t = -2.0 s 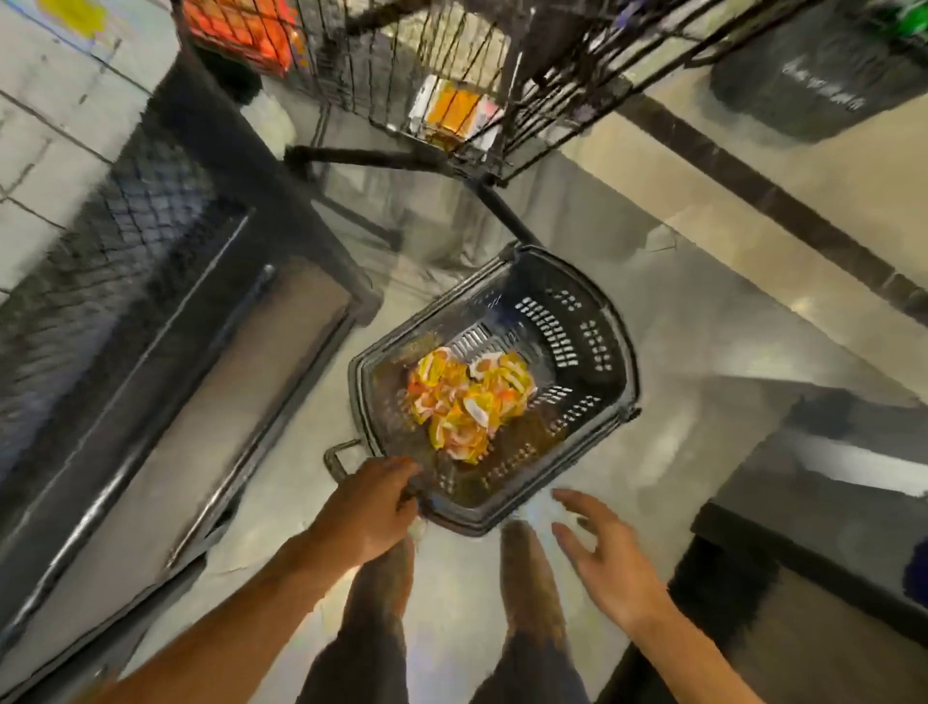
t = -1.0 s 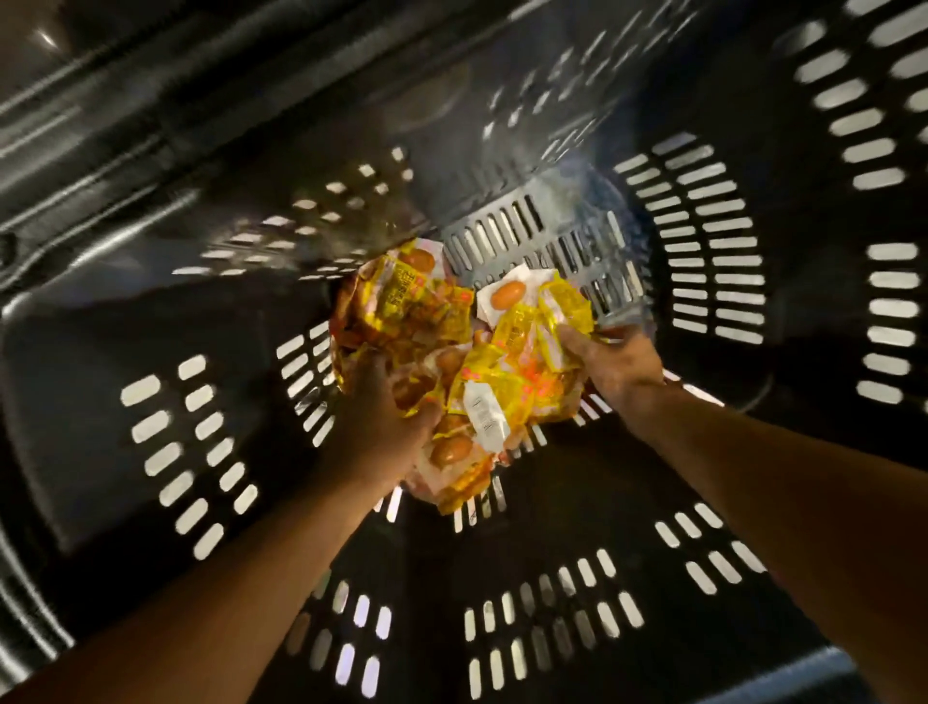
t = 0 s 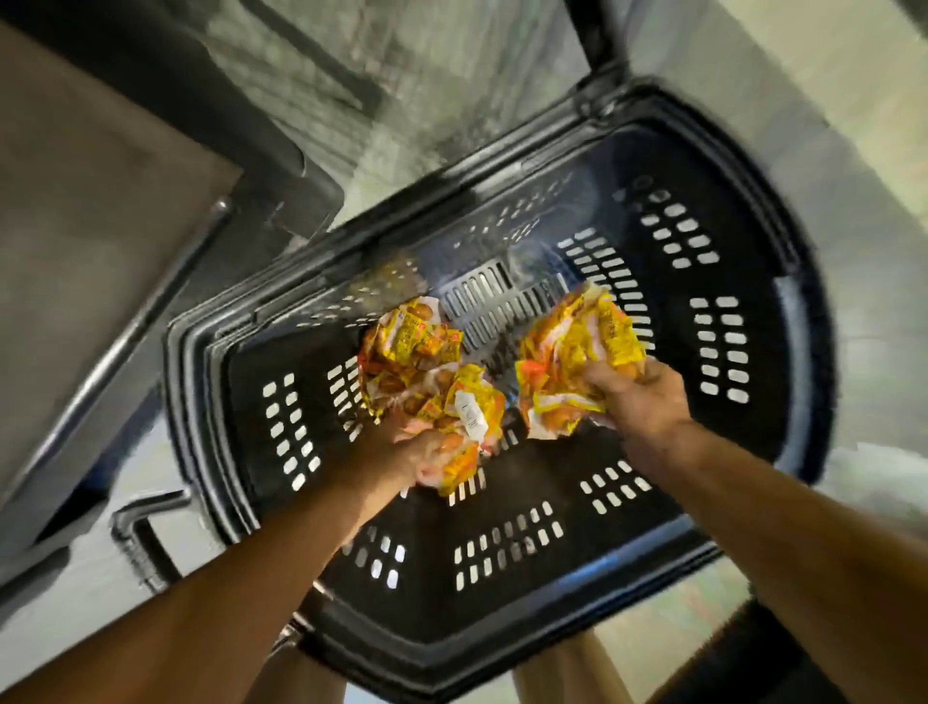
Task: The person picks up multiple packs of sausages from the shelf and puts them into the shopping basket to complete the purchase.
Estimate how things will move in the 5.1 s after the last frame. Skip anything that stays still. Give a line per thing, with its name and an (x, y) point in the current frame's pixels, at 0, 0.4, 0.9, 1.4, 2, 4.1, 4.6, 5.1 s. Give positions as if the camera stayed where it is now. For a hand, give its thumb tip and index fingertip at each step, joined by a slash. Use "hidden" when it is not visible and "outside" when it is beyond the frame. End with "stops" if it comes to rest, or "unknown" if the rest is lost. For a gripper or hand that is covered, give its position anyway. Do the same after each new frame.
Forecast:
net bag of yellow snack packs: (577, 360) (475, 415) (388, 381) (391, 393) (375, 411) hidden hidden hidden
net bag of yellow snack packs with white tag: (457, 424) (457, 424) (457, 424) (444, 426) (489, 448) hidden hidden hidden
left hand: (451, 437)/(445, 428) (437, 365)/(468, 374) (399, 390)/(395, 364) (389, 401)/(391, 371) (373, 426)/(367, 389) unknown
right hand: (581, 372)/(588, 370) (497, 411)/(482, 400) (482, 430)/(494, 411) (414, 409)/(497, 390) (515, 451)/(510, 402) unknown

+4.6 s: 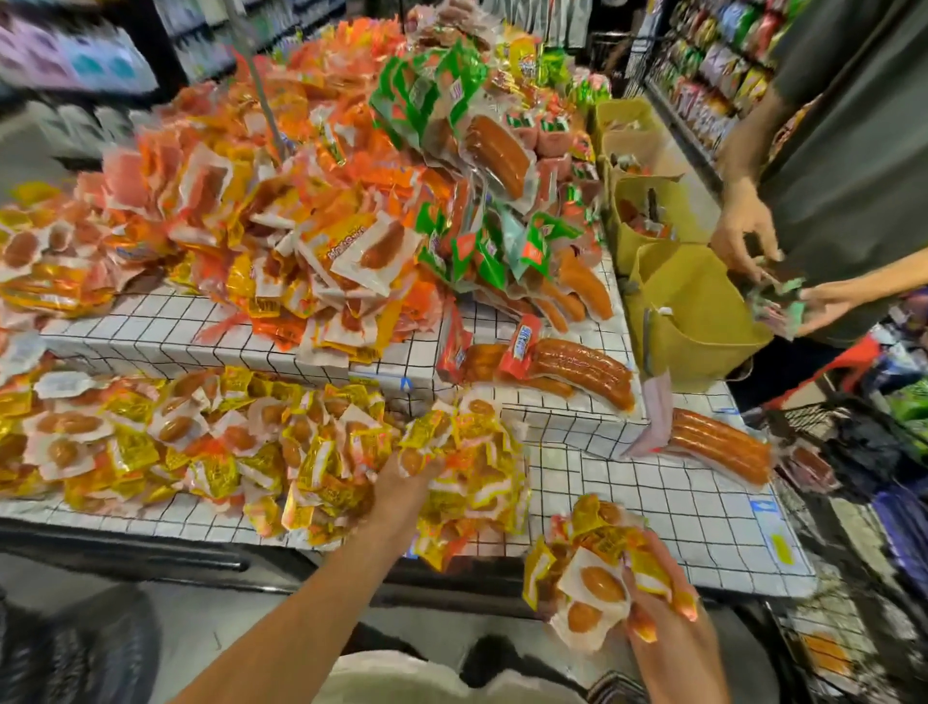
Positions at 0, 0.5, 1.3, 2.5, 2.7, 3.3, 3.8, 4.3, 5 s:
net bag of yellow snack packs with white tag: hidden (590, 544) (573, 500) stops
left hand: (448, 454)/(420, 440) (426, 479)/(395, 473) (454, 478)/(411, 420) (348, 648)/(359, 578) outside/(355, 669) outside outside outside outside

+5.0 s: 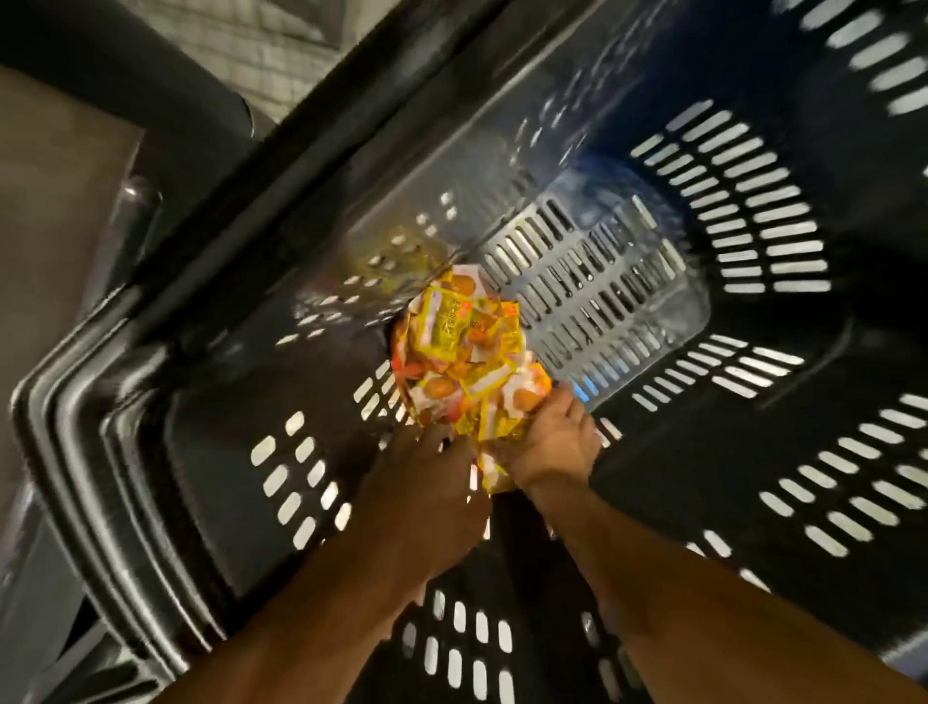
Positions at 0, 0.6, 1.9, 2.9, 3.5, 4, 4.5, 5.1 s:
net bag of yellow snack packs: (457, 331) (473, 332) (481, 361) outside hidden hidden hidden hidden
net bag of yellow and orange snack packs: (505, 411) (586, 427) (603, 378) hidden hidden hidden hidden hidden
left hand: (485, 479)/(479, 458) (470, 384)/(430, 335) (511, 359)/(439, 333) unknown
right hand: (482, 436)/(562, 387) (579, 438)/(582, 401) (581, 399)/(621, 345) unknown

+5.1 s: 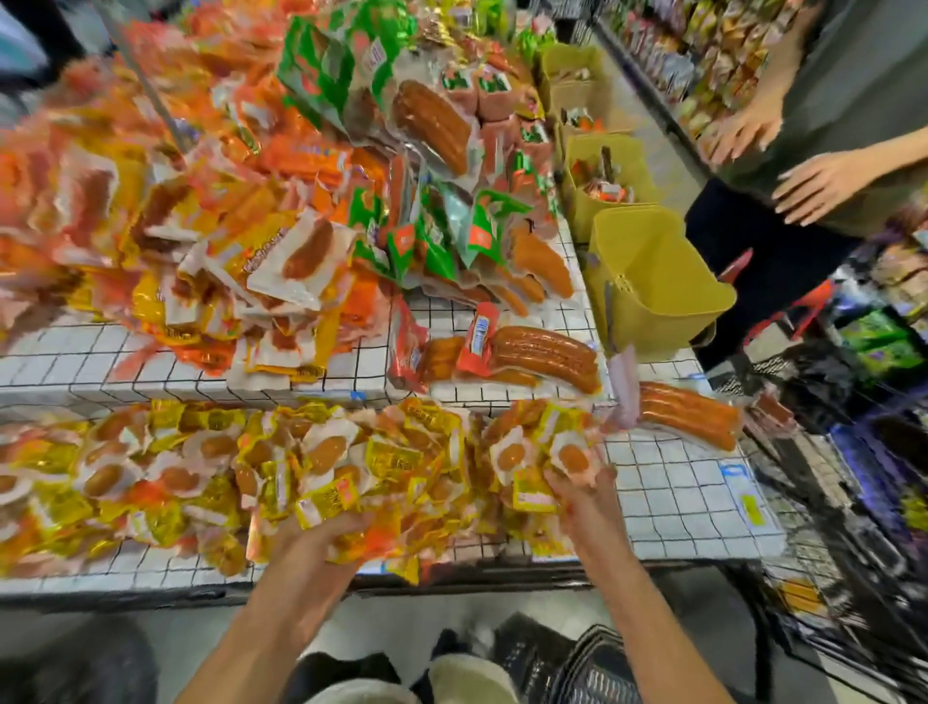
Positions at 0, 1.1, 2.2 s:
net bag of yellow snack packs: (374, 482) (515, 433) (510, 460)
net bag of yellow and orange snack packs: (539, 462) (564, 460) (564, 482)
left hand: (373, 520)/(318, 485) (524, 441)/(488, 385) (546, 487)/(533, 428)
right hand: (541, 474)/(570, 439) (580, 431)/(592, 400) (557, 448)/(563, 416)

